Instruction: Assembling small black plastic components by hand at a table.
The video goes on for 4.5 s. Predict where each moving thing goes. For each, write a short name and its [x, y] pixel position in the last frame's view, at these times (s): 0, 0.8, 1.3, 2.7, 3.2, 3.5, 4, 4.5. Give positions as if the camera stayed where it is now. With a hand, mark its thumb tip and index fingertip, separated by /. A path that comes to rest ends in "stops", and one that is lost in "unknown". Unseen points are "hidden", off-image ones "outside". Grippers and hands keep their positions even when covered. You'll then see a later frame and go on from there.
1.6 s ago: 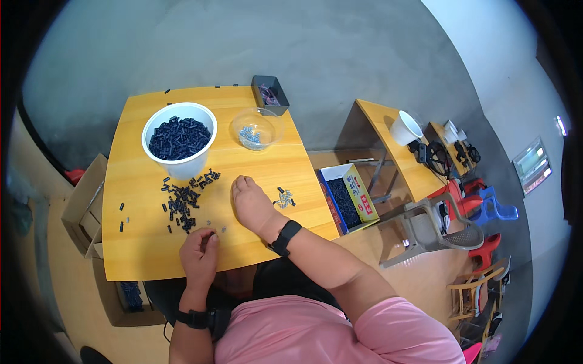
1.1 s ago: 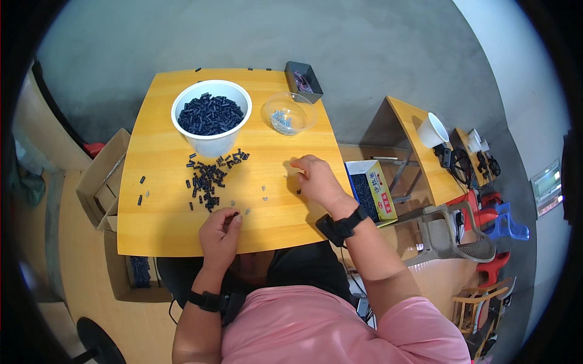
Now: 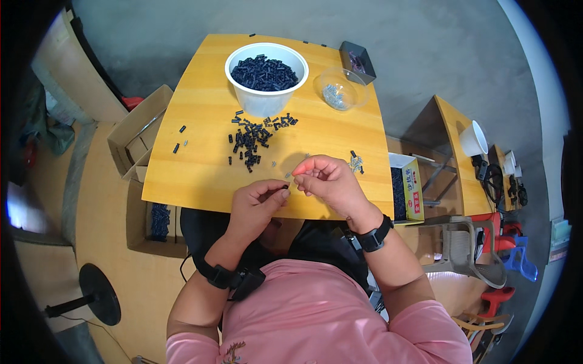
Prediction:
black plastic sleeve: [285, 187] [279, 197] [245, 186] [262, 189] [274, 194] [274, 194] [270, 192] [275, 196]
left hand: [285, 192]/[286, 184] [279, 200]/[284, 197] [242, 188]/[247, 186] [261, 194]/[264, 188] [274, 199]/[276, 193] [274, 201]/[275, 194] [268, 198]/[272, 194] [268, 198]/[280, 199]
right hand: [298, 179]/[294, 174] [285, 203]/[284, 194] [266, 181]/[265, 171] [275, 185]/[274, 179] [282, 193]/[282, 187] [282, 192]/[283, 189] [278, 195]/[274, 187] [276, 208]/[277, 186]

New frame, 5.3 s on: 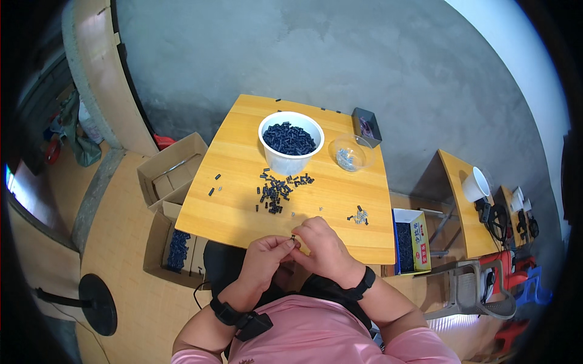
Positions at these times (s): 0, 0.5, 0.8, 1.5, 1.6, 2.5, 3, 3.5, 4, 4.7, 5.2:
black plastic sleeve: hidden hidden hidden hidden hidden [288, 199] [287, 235] [286, 248] [277, 239] stops
left hand: [290, 241]/[296, 243] [292, 253]/[294, 254] [282, 259]/[286, 259] [181, 244]/[181, 247] [176, 241]/[176, 245] [248, 217]/[249, 212] [283, 237]/[284, 231] [287, 251]/[291, 243] [278, 242]/[281, 236] stops
right hand: [294, 248]/[297, 235] [292, 259]/[299, 254] [284, 268]/[291, 264] [294, 214]/[298, 209] [296, 205]/[298, 204] [293, 201]/[295, 199] [291, 242]/[291, 233] [293, 248]/[291, 244] [328, 210]/[328, 209] [327, 207]/[329, 207] [325, 213]/[325, 211]

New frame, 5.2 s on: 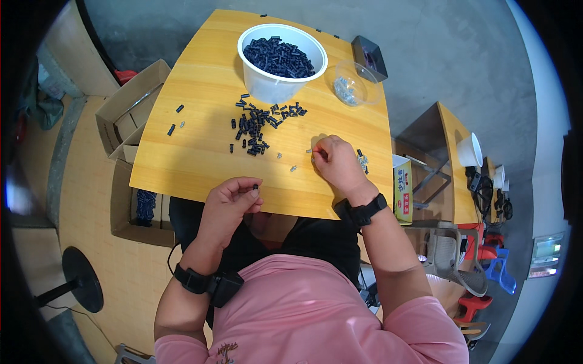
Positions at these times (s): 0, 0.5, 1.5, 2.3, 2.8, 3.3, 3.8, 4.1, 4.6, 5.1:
black plastic sleeve: [255, 187] [255, 187] [255, 189] [254, 186] [254, 184] [244, 165] [250, 162] stops
small tangled metal springs: [308, 151] [308, 151] [308, 150] [316, 147] [315, 148] [315, 148] [315, 148] [315, 148] [314, 148] [297, 181]
small metal spring: [313, 161] [312, 161] hidden [288, 209] [288, 207] [311, 183] [315, 171] [307, 175] stops
right hand: [318, 153]/[319, 151] [317, 162]/[318, 160] [314, 153]/[315, 152] [324, 152]/[324, 151] [295, 212]/[293, 206] [318, 190]/[317, 186] [322, 173]/[321, 170] [326, 163]/[325, 163] [321, 151]/[319, 150] [299, 183]/[299, 178]

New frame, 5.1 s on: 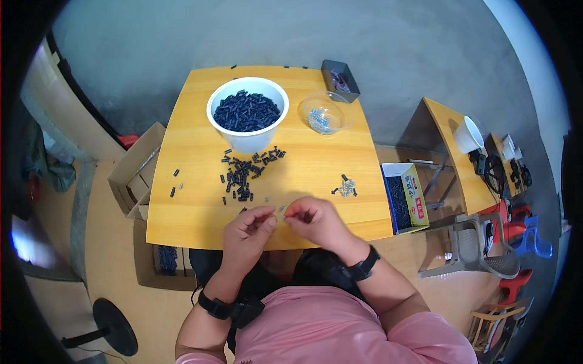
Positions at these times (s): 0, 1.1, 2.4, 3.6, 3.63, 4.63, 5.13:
small tangled metal springs: [284, 218] [301, 229] [307, 235] hidden hidden [293, 209] [293, 212]
left hand: [269, 220]/[269, 210] [295, 231]/[298, 226] [301, 239]/[300, 234] [299, 229]/[296, 225] [299, 229]/[295, 224] [289, 212]/[285, 208] [288, 214]/[282, 211]
right hand: [288, 220]/[287, 216] [304, 234]/[300, 228] [310, 236]/[309, 232] [305, 227]/[307, 224] [304, 227]/[306, 224] [294, 213]/[294, 210] [293, 213]/[294, 211]

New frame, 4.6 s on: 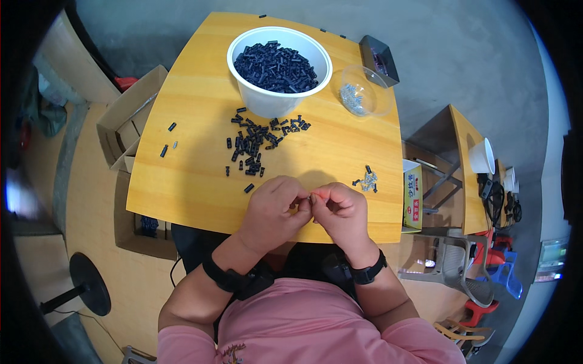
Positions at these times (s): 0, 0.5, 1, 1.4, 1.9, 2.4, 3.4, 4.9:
small tangled metal springs: [312, 198] [313, 202] [314, 206] [315, 215] [315, 209] [313, 208] [315, 220] [318, 233]
left hand: [305, 199]/[303, 195] [304, 202]/[300, 198] [311, 212]/[310, 203] [307, 210]/[311, 211] [308, 209]/[310, 209] [309, 211]/[308, 207] [311, 220]/[311, 216] [311, 235]/[311, 231]
right hand: [310, 201]/[311, 197] [310, 202]/[312, 200] [321, 206]/[318, 197] [324, 219]/[322, 211] [320, 214]/[318, 206] [316, 212]/[317, 206] [315, 224]/[321, 218] [329, 239]/[332, 234]

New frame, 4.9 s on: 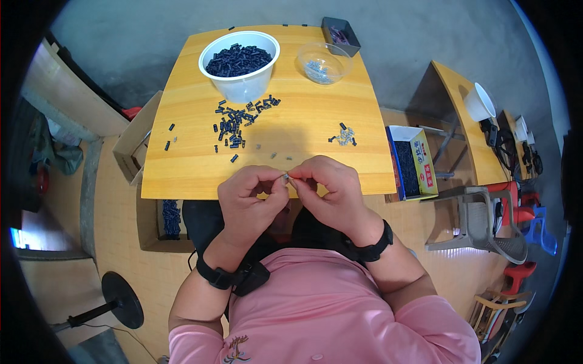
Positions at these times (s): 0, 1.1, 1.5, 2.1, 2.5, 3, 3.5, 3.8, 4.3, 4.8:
small tangled metal springs: [285, 177] [285, 175] [280, 169] [277, 170] [278, 168] [278, 172] [276, 168] [275, 170] stops
left hand: [282, 181]/[280, 177] [281, 180]/[278, 176] [277, 174]/[273, 171] [273, 176]/[270, 171] [274, 171]/[272, 167] [276, 175]/[274, 170] [273, 172]/[269, 167] [274, 175]/[269, 170] [270, 172]/[270, 170] [271, 170]/[275, 171]
right hand: [296, 181]/[297, 174] [291, 181]/[292, 178] [284, 174]/[286, 172] [280, 171]/[283, 169] [278, 169]/[280, 169] [281, 169]/[282, 169] [274, 170]/[276, 170] [276, 167]/[277, 173] [276, 171]/[276, 169] [286, 179]/[285, 168]

